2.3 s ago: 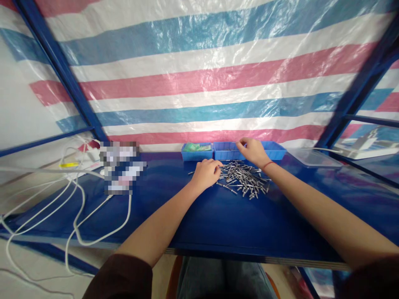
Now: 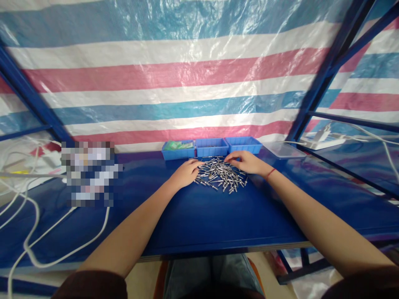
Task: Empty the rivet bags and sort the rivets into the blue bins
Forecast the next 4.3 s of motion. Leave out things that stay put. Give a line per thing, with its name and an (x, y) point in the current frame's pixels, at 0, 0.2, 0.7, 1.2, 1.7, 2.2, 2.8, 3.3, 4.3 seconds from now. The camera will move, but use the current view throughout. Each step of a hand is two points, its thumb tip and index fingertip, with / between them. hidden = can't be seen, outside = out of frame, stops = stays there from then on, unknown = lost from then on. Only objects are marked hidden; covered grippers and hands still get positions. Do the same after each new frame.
silver rivet: hidden hidden hidden (220, 170) (213, 162) (212, 161) (213, 161) (222, 147) hidden
left hand: (197, 168)/(204, 164) (202, 168)/(206, 164) (213, 177)/(216, 174) (213, 177)/(217, 174) (212, 160)/(213, 160) (212, 160)/(213, 159) (212, 162)/(215, 163) (205, 165)/(206, 165) (206, 172)/(208, 171)
right hand: (231, 162)/(224, 163) (228, 165)/(221, 169) (226, 170)/(222, 172) (223, 170)/(224, 173) (212, 164)/(214, 167) (211, 160)/(211, 164) (217, 161)/(219, 166) (225, 149)/(223, 149) (220, 164)/(218, 164)

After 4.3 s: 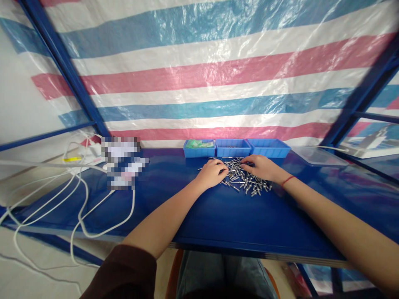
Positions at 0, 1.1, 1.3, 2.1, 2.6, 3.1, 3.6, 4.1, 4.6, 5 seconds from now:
left hand: (227, 171)/(229, 171) (227, 171)/(229, 171) (228, 172)/(228, 171) (227, 170)/(227, 171) (226, 167)/(227, 169) (225, 167)/(227, 169) (225, 168)/(228, 170) (226, 169)/(228, 171) (227, 166)/(229, 163) (234, 163)/(236, 162)

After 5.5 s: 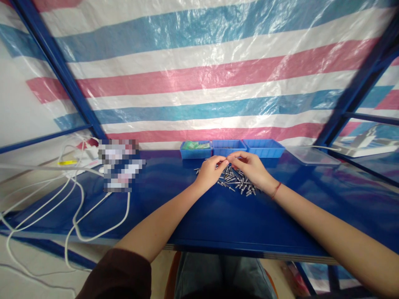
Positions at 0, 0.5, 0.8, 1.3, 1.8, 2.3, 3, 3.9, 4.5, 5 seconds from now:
silver rivet: (227, 159) (227, 160) (226, 157) (227, 152) (228, 151) hidden hidden hidden hidden hidden
left hand: (227, 162)/(229, 162) (229, 164)/(230, 163) (228, 161)/(228, 161) (218, 158)/(218, 163) (221, 170)/(220, 165) (221, 173)/(221, 170) (219, 170)/(221, 172) (223, 172)/(221, 166) (218, 169)/(222, 166) (218, 167)/(220, 162)
right hand: (229, 158)/(228, 160) (228, 158)/(227, 160) (229, 159)/(226, 159) (230, 154)/(229, 157) (229, 152)/(230, 155) (230, 168)/(229, 171) (229, 169)/(229, 170) (236, 164)/(235, 166) (238, 163)/(237, 166) (256, 161)/(250, 163)

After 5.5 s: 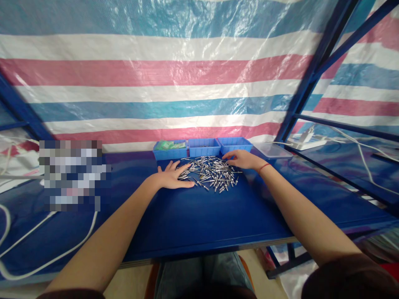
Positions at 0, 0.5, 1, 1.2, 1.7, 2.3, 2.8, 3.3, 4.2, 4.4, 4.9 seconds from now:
pile of silver rivets: (212, 174) (211, 174) (207, 172) (210, 172) (210, 168) (206, 170) (204, 170) (199, 172) (203, 177) stops
left hand: (194, 184)/(190, 165) (189, 176)/(194, 164) (171, 162)/(177, 154) (176, 172)/(171, 164) (179, 180)/(185, 174) (173, 181)/(175, 170) (183, 173)/(172, 160) (191, 168)/(190, 163) (189, 166)/(192, 164) (196, 169)/(197, 164) (198, 166)/(200, 166)
right hand: (229, 162)/(222, 161) (216, 169)/(212, 167) (218, 165)/(214, 160) (236, 185)/(231, 163) (224, 185)/(213, 165) (227, 185)/(216, 165) (218, 179)/(211, 159) (199, 173)/(196, 172) (196, 168)/(197, 170) (196, 162)/(195, 162) (195, 161)/(195, 156)

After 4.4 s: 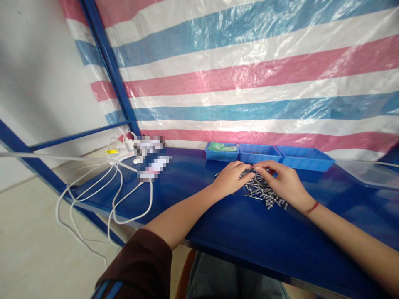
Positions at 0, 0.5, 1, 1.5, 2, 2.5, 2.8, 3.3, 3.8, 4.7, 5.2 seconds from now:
silver rivet: (252, 169) (255, 167) (255, 166) (255, 164) (257, 164) (271, 150) hidden hidden hidden hidden hidden
silver rivet: hidden hidden hidden hidden hidden hidden hidden hidden (236, 162) (256, 166) (255, 166)
left hand: (255, 175)/(255, 170) (259, 172)/(261, 173) (259, 171)/(261, 170) (256, 168)/(259, 169) (257, 168)/(257, 167) (241, 158)/(242, 150) (221, 161)/(226, 161) (220, 167)/(223, 168) (229, 162)/(233, 161) (263, 170)/(259, 171) (263, 172)/(260, 171)
right hand: (257, 169)/(254, 168) (258, 167)/(257, 162) (258, 167)/(256, 168) (260, 166)/(256, 165) (263, 164)/(259, 163) (278, 151)/(273, 157) (298, 147)/(299, 149) (284, 157)/(280, 159) (270, 162)/(265, 161) (258, 164)/(255, 165) (258, 165)/(256, 165)

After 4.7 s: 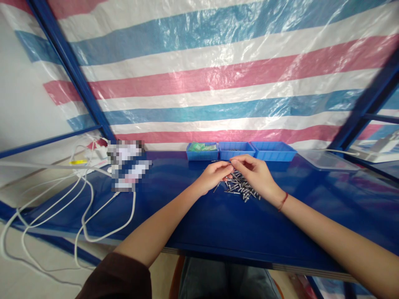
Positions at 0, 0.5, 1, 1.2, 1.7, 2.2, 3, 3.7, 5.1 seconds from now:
silver rivet: (231, 164) (230, 164) (231, 164) (232, 163) (254, 144) hidden hidden hidden hidden
left hand: (236, 167)/(234, 168) (236, 169)/(235, 168) (237, 169)/(235, 168) (235, 168)/(232, 166) (225, 165)/(225, 163) (229, 180)/(228, 180) (230, 179)/(228, 183) (225, 166)/(228, 167) (232, 167)/(232, 166)
right hand: (231, 162)/(230, 163) (231, 163)/(230, 163) (231, 163)/(231, 163) (232, 162)/(232, 162) (256, 143)/(255, 149) (258, 148)/(259, 148) (238, 164)/(236, 165) (229, 166)/(229, 169) (234, 164)/(233, 164)

